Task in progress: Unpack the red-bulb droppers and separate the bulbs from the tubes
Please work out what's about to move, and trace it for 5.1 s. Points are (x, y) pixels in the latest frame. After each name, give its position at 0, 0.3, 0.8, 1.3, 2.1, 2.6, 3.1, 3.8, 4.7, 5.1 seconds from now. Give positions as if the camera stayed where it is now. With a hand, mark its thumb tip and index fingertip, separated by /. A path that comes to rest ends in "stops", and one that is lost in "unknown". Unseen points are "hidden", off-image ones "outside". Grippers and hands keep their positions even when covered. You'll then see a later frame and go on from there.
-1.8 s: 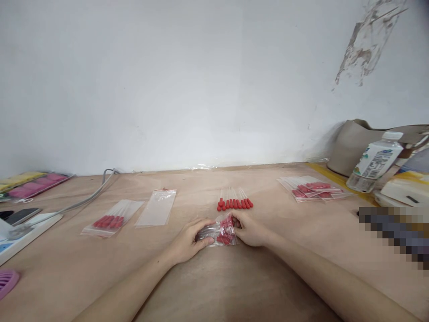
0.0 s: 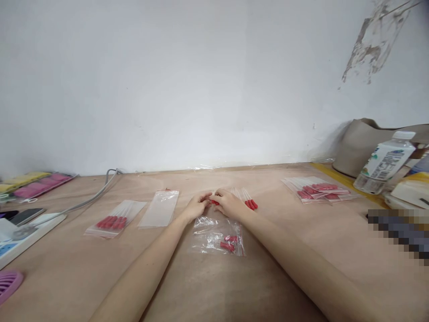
clear zip bag: (219, 237) (219, 237) (214, 241) (218, 237) (219, 236) (215, 235) (209, 242) (208, 242) (172, 223) (160, 210)
bunch of red-bulb droppers: (225, 243) (225, 243) (225, 243) (225, 243) (229, 237) (238, 211) (245, 193) (242, 201) stops
left hand: (214, 199)/(216, 194) (215, 202)/(218, 199) (216, 211)/(217, 203) (224, 251)/(228, 226) (223, 250)/(227, 226) (219, 247)/(218, 227) (214, 240)/(223, 227) (216, 235)/(220, 223) (176, 211)/(176, 210) (189, 204)/(190, 201)
right hand: (215, 206)/(209, 202) (225, 200)/(222, 197) (243, 229)/(243, 228) (231, 255)/(229, 245) (234, 238)/(228, 239) unknown

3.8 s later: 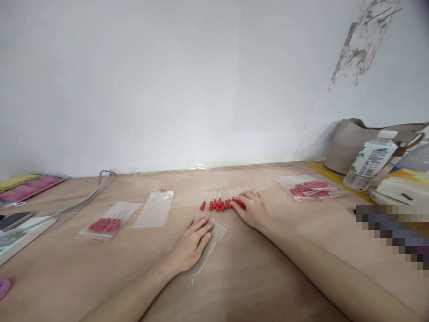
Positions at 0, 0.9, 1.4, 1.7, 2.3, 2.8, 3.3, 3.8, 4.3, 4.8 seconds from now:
clear zip bag: (203, 241) (167, 224) (155, 212) stops
clear zip bag: (109, 221) (109, 221) (109, 221) (109, 221) (109, 221) (111, 219) (157, 226) (239, 239) (235, 235) (234, 235)
left hand: (211, 235)/(215, 223) (171, 212)/(172, 211) (184, 205)/(185, 202) (202, 207)/(205, 200) (209, 212)/(209, 201) (125, 215)/(119, 212) unknown
right hand: (233, 204)/(234, 203) (233, 244)/(225, 235) (233, 243)/(227, 237) (233, 243)/(228, 238) (234, 242)/(227, 236) (231, 245)/(223, 231) (233, 236)/(226, 228) (243, 221)/(239, 218) (238, 240)/(229, 225) (239, 237)/(230, 224)

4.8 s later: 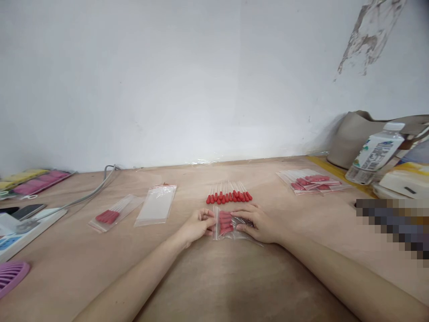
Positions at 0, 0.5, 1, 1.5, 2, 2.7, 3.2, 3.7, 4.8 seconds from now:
left hand: (220, 221)/(214, 217) (222, 221)/(209, 214) (222, 225)/(210, 215) (220, 223)/(210, 216) (216, 219)/(208, 218) (217, 224)/(220, 225) (225, 239)/(223, 228) (224, 232)/(229, 225) (226, 226)/(229, 219)
right hand: (238, 228)/(230, 215) (225, 217)/(218, 220) (219, 219)/(213, 224) (223, 217)/(219, 220) (224, 213)/(221, 216) (242, 232)/(242, 224) (242, 227)/(244, 221) (243, 227)/(244, 222) (245, 221)/(245, 221)

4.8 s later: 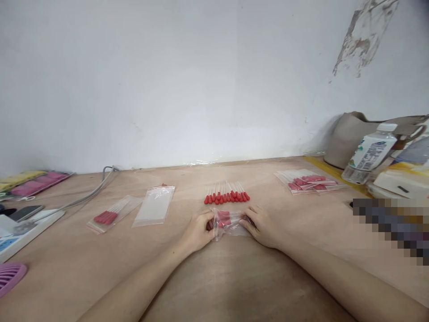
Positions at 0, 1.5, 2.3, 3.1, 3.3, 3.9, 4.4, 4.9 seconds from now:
bunch of red-bulb droppers: (224, 222) (211, 216) (191, 193) (202, 198) (202, 198) (200, 197) (201, 197) (203, 196)
left hand: (223, 226)/(227, 220) (212, 221)/(214, 216) (188, 196)/(192, 194) (203, 208)/(204, 195) (206, 208)/(205, 197) (203, 206)/(202, 198) (200, 205)/(204, 198) (204, 202)/(203, 196)
right hand: (242, 221)/(243, 221) (242, 222)/(243, 222) (239, 232)/(231, 214) (239, 235)/(230, 216) (239, 235)/(230, 216) (240, 235)/(230, 217) (239, 235)/(230, 216) (242, 238)/(232, 218)

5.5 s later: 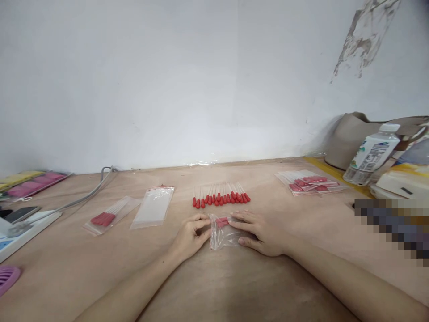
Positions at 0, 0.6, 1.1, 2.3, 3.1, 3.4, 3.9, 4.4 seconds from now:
bunch of red-bulb droppers: (225, 222) (220, 225) (218, 226) (184, 191) (196, 199) stops
left hand: (213, 228)/(218, 225) (218, 229)/(221, 226) (218, 228)/(217, 231) (184, 194)/(185, 189) (204, 206)/(198, 193) (199, 205)/(197, 195) (210, 247)/(220, 226) (201, 241)/(213, 223)

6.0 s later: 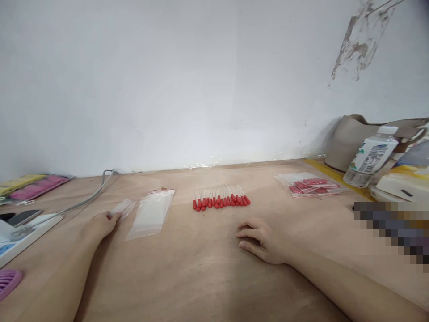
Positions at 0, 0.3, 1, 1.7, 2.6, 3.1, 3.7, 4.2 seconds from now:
right hand: (244, 245)/(237, 239) (244, 245)/(237, 239) (243, 237)/(236, 223) (244, 237)/(237, 223) (215, 231)/(207, 232) (217, 230)/(216, 233) (241, 232)/(240, 228) (242, 229)/(244, 225)

